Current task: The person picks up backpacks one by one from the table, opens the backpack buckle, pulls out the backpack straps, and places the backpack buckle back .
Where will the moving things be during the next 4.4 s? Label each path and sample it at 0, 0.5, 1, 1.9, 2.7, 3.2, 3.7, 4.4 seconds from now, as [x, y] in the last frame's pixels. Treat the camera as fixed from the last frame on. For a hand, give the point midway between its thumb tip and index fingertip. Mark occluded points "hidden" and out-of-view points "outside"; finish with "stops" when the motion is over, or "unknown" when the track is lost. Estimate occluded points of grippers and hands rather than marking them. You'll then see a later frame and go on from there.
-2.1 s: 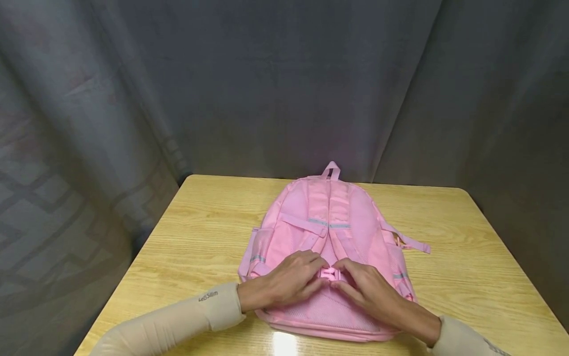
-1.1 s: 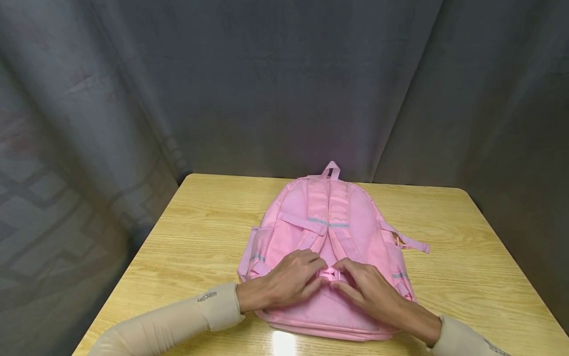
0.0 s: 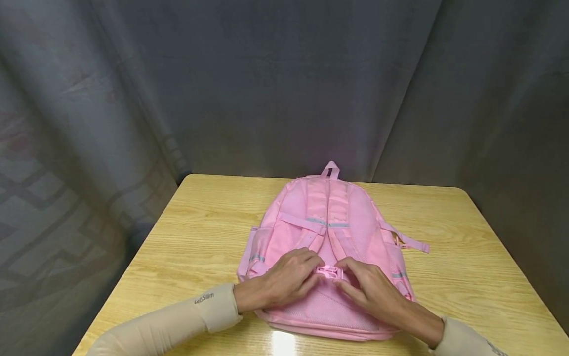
left hand: [328, 274] [326, 272] [330, 284] [332, 270] [338, 279] stops
right hand: [338, 280] [342, 278] [342, 277] [341, 279] [338, 283] [344, 280] stops

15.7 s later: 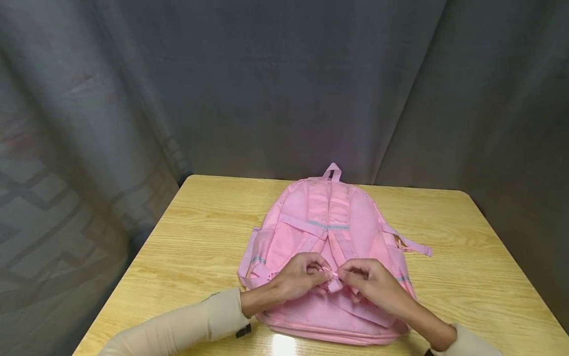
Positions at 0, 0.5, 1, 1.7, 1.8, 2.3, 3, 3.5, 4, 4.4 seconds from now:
left hand: [336, 278] [335, 284] [339, 295] [339, 293] [339, 290] [338, 284] [336, 290] [335, 290] [335, 287] [335, 283]
right hand: [342, 282] [344, 295] [345, 302] [351, 297] [351, 296] [349, 290] [350, 291] [347, 295] [346, 293] [345, 289]

